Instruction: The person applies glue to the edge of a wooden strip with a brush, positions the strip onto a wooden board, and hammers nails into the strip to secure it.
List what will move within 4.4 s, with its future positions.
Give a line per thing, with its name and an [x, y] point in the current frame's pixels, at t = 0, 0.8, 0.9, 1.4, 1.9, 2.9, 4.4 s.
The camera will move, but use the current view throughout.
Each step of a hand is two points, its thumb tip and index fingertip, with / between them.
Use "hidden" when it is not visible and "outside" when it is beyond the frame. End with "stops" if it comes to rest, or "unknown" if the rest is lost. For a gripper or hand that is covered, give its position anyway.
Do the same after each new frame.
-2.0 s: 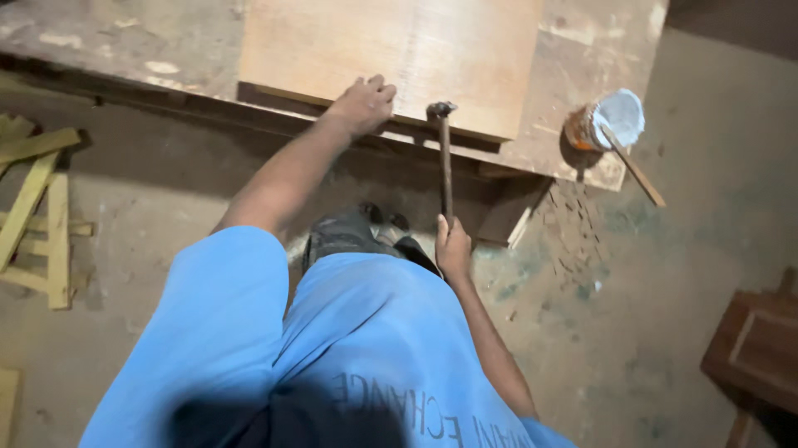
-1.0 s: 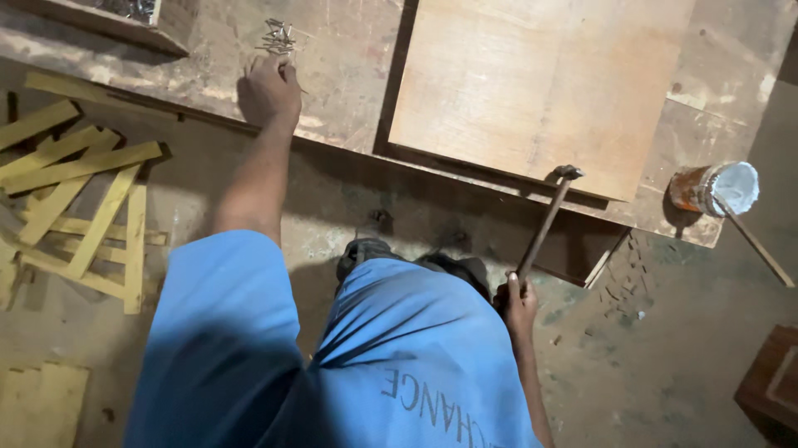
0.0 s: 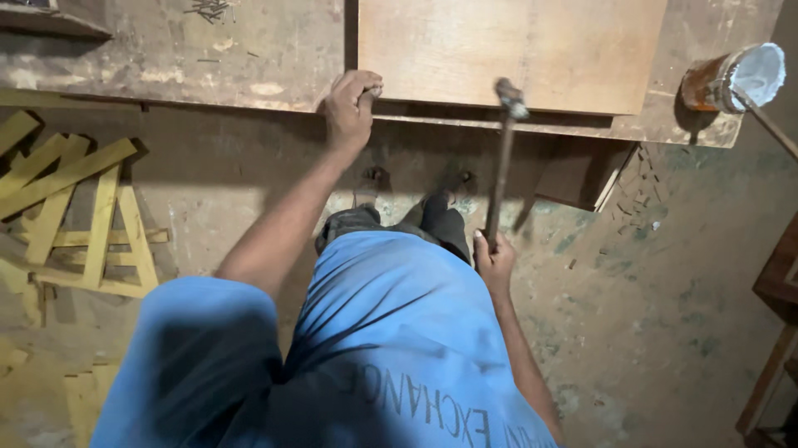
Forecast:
wooden-handled hammer: [501, 168] [437, 156] [431, 151] [454, 150] [427, 156] [451, 165] [448, 163]
right hand: [478, 234]/[476, 242] [452, 226]/[456, 226] [452, 224]/[454, 222] [462, 227]/[462, 226] [450, 228]/[455, 227] [461, 234]/[458, 240] [457, 226]/[463, 217]

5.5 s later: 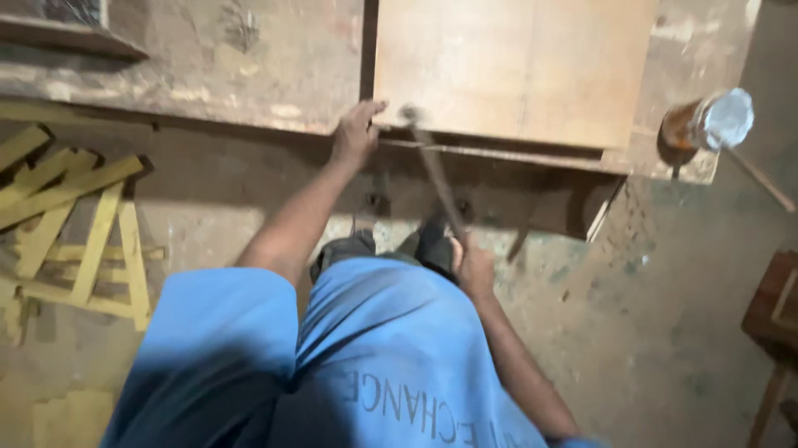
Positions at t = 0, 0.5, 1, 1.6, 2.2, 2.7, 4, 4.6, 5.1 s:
wooden-handled hammer: [436, 177] [459, 176] [458, 174] [454, 176] [487, 186] [520, 193] [507, 185] [470, 183] [515, 199]
small metal nail: hidden hidden hidden hidden [327, 40] [470, 111] [473, 112] hidden hidden
left hand: [375, 126]/[382, 104] [321, 105]/[324, 89] [235, 101]/[238, 98] [248, 65]/[248, 60] [324, 53]/[322, 44] [473, 109]/[474, 106] [468, 112]/[474, 111] [455, 105]/[476, 82] [458, 100]/[470, 83]
right hand: [452, 238]/[461, 236] [461, 237]/[464, 241] [462, 237]/[461, 244] [459, 240]/[460, 251] [472, 247]/[473, 256] [488, 246]/[483, 260] [489, 244]/[487, 248] [470, 241]/[475, 249] [488, 248]/[485, 248]

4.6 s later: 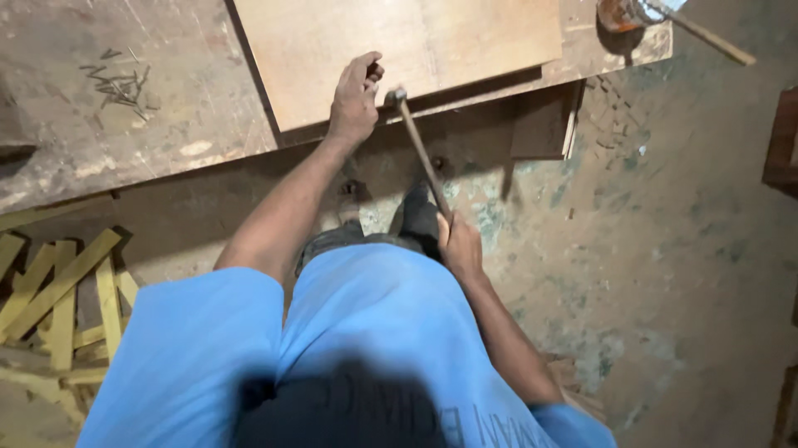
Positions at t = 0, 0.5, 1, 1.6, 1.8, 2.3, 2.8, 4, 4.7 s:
wooden-handled hammer: [421, 156] [469, 159] [435, 142] [430, 152] [430, 148] [433, 142] [411, 149] [424, 124] [408, 140]
left hand: [368, 83]/[378, 51] [369, 78]/[374, 55] [308, 68]/[304, 60] [134, 43]/[132, 46] [133, 35]/[131, 31] [338, 92]/[341, 87] [334, 91]/[341, 87] [330, 92]/[337, 88] [311, 93]/[309, 71]
right hand: [440, 215]/[449, 220] [456, 220]/[456, 219] [437, 205]/[441, 215] [433, 215]/[435, 219] [439, 220]/[440, 223] [439, 214]/[437, 220] [430, 222]/[432, 219] [443, 215]/[444, 214] [434, 209]/[444, 210]

